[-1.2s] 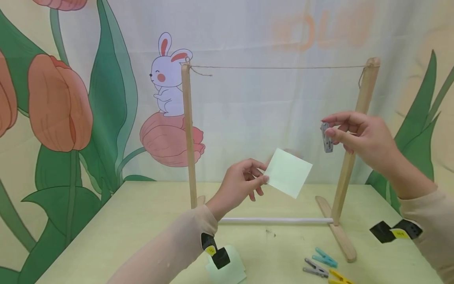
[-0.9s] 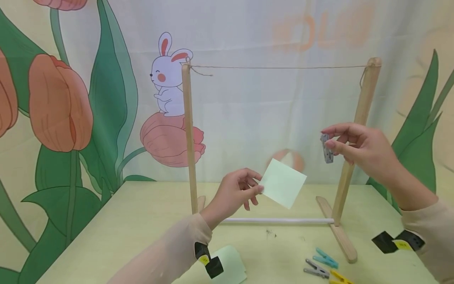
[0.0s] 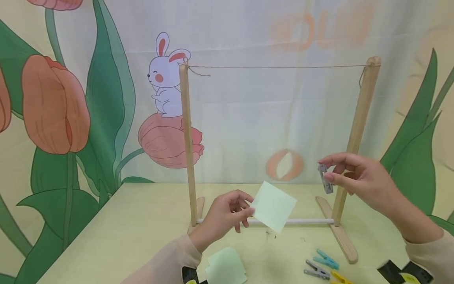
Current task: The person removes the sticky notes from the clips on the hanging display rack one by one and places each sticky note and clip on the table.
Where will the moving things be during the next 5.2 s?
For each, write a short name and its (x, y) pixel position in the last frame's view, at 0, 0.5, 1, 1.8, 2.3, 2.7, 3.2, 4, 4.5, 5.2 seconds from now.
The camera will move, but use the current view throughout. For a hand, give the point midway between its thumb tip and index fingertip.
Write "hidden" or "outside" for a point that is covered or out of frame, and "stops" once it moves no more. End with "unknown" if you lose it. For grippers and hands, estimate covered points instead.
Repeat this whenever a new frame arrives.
pale green sticky note: (273, 207) (267, 219) (255, 233) (243, 247) (238, 252) (235, 257) (233, 262) (230, 265) stops
gray clothespin: (326, 178) (324, 194) (322, 208) (328, 226) (335, 235) (338, 239) (342, 246) (348, 260) (347, 261) (346, 263)
left hand: (253, 202) (247, 214) (237, 225) (228, 238) (224, 242) (221, 247) (219, 252) (217, 255) stops
right hand: (316, 169) (314, 183) (312, 196) (316, 212) (322, 219) (324, 222) (327, 229) (329, 244) (329, 252) (329, 256)

